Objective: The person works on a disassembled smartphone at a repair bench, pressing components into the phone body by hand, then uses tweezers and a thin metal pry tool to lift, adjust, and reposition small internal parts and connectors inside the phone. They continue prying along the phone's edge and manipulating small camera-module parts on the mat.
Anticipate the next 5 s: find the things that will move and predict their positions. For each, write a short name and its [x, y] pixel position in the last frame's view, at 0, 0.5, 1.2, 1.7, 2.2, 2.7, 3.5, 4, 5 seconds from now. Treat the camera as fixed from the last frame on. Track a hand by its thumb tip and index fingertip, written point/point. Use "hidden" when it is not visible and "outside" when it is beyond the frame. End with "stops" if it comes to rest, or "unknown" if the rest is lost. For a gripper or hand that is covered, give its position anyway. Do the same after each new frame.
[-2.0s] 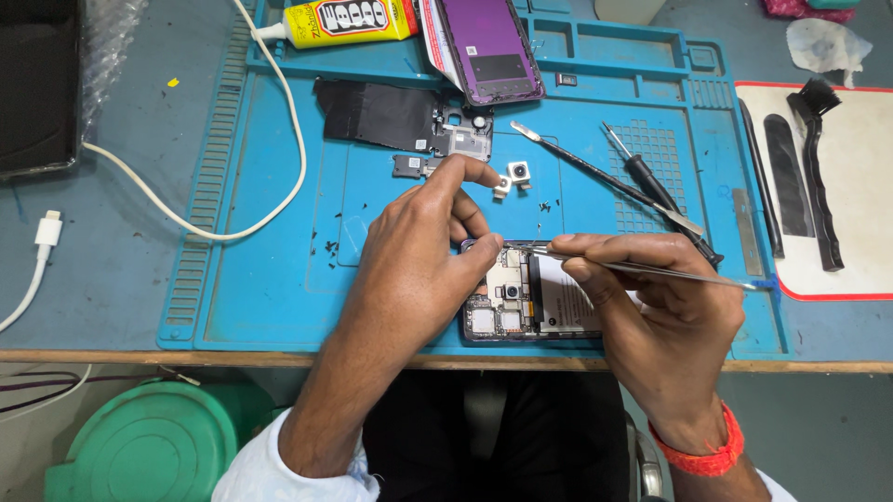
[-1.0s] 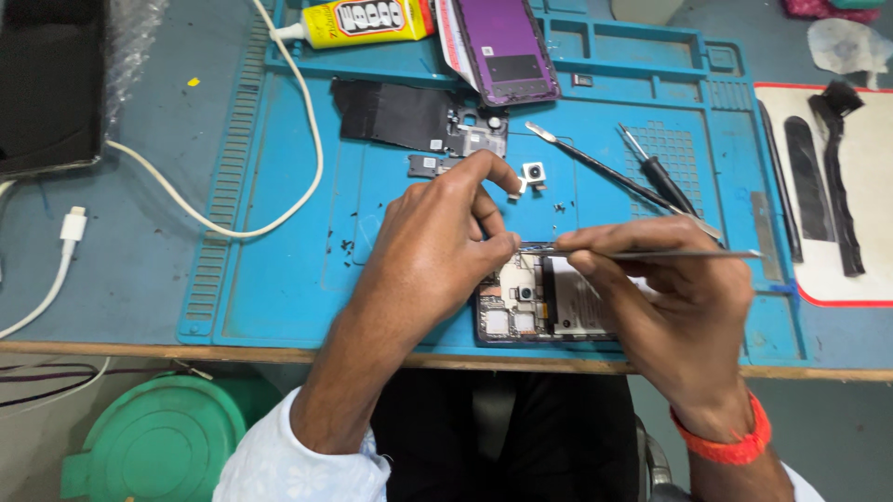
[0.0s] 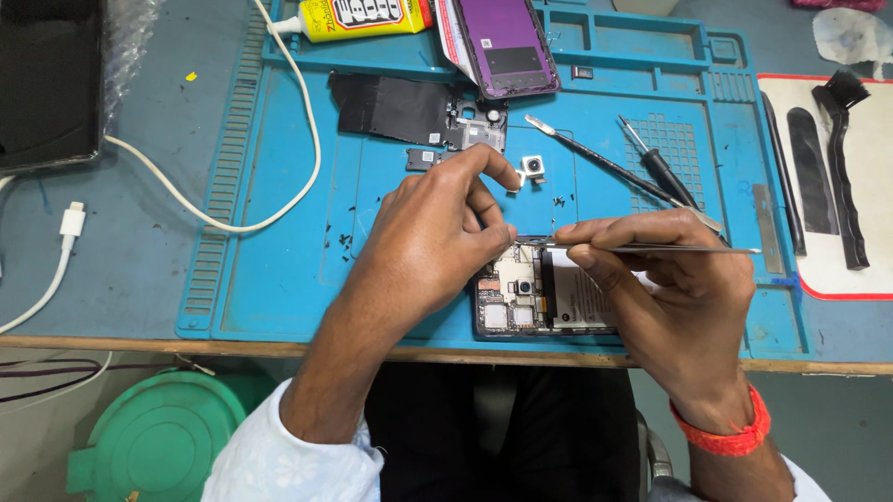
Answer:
long metal tweezers: [645, 248] [642, 237] [636, 210] [657, 202] [677, 208] [638, 229] [635, 241] [639, 249] [642, 241]
left hand: [513, 238]/[511, 193] [503, 238]/[516, 189] [501, 236]/[510, 226] [492, 228]/[510, 223] [493, 228]/[509, 224] [496, 230]/[505, 223] [498, 237]/[513, 226] [501, 237]/[507, 231] [494, 235]/[501, 229]
right hand: [582, 247]/[598, 235] [577, 242]/[593, 231] [576, 230]/[593, 216] [599, 221]/[621, 204] [621, 220]/[643, 203] [579, 236]/[599, 223] [576, 245]/[592, 235] [578, 249]/[595, 240] [580, 240]/[604, 230]

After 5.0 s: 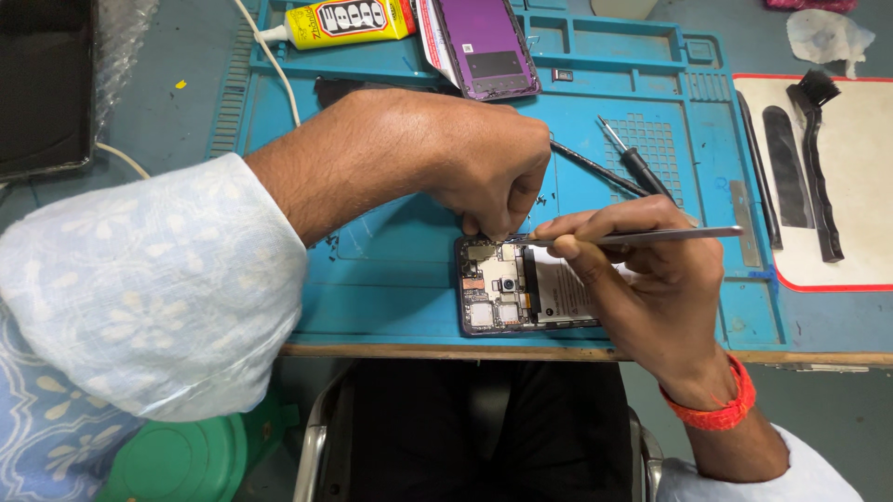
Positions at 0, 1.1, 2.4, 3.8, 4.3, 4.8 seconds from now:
long metal tweezers: [625, 238] [625, 234] [620, 233] [621, 239] [620, 216] [628, 202]
left hand: [482, 235]/[489, 229] [492, 243]/[497, 232] [484, 238]/[493, 231] [484, 229]/[494, 225] [488, 235]/[496, 223] [510, 328]/[490, 229]
right hand: [566, 238]/[588, 228] [566, 239]/[590, 224] [561, 239]/[581, 231] [564, 245]/[584, 237] [565, 223]/[583, 212] [572, 216]/[594, 203]

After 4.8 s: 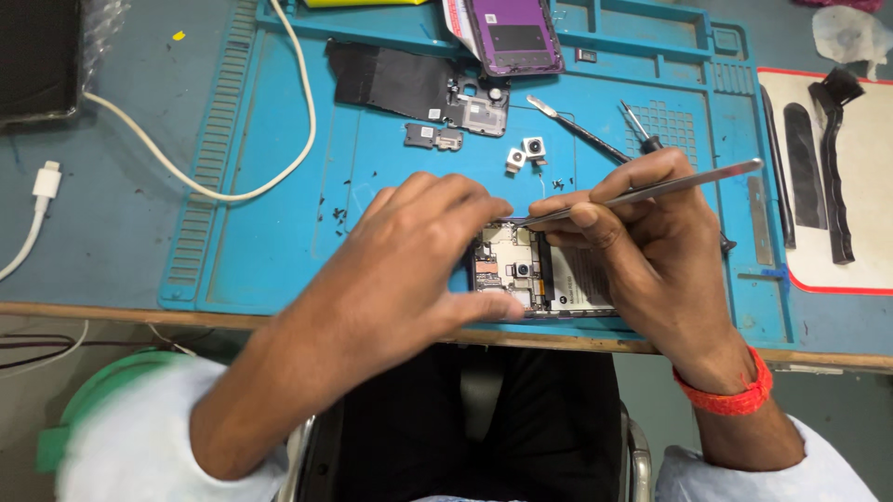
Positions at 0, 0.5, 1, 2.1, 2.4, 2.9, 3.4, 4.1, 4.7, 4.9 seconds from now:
long metal tweezers: [642, 192] [657, 204] [653, 205] [655, 200] [655, 210] [651, 220] [653, 213] stops
left hand: [514, 314]/[498, 213] [522, 337]/[505, 224] stops
right hand: [583, 204]/[607, 191] [606, 209]/[633, 196] [600, 212]/[624, 201] [596, 211]/[618, 201] [592, 217]/[613, 205] [588, 223]/[606, 210] [591, 217]/[618, 204] stops

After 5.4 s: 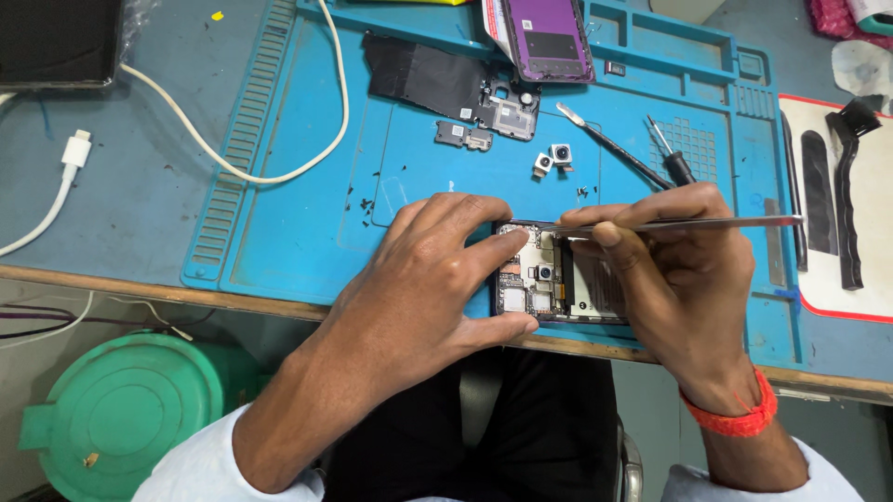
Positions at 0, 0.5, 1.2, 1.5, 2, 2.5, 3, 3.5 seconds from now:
long metal tweezers: [671, 226] [738, 231] [733, 214] [723, 214] [670, 233] [659, 222] [676, 221] [669, 226]
left hand: [529, 333]/[519, 235] [532, 328]/[523, 238] [523, 324]/[521, 238] [522, 324]/[519, 238] [515, 230]/[509, 225] [523, 212]/[501, 216] [518, 215]/[502, 216] [523, 200]/[506, 202]
right hand: [608, 224]/[636, 213] [667, 215]/[703, 212] [670, 205]/[725, 194] [658, 209]/[714, 197] [607, 236]/[657, 218] [596, 222]/[648, 204] [614, 217]/[667, 209] [608, 224]/[653, 208]

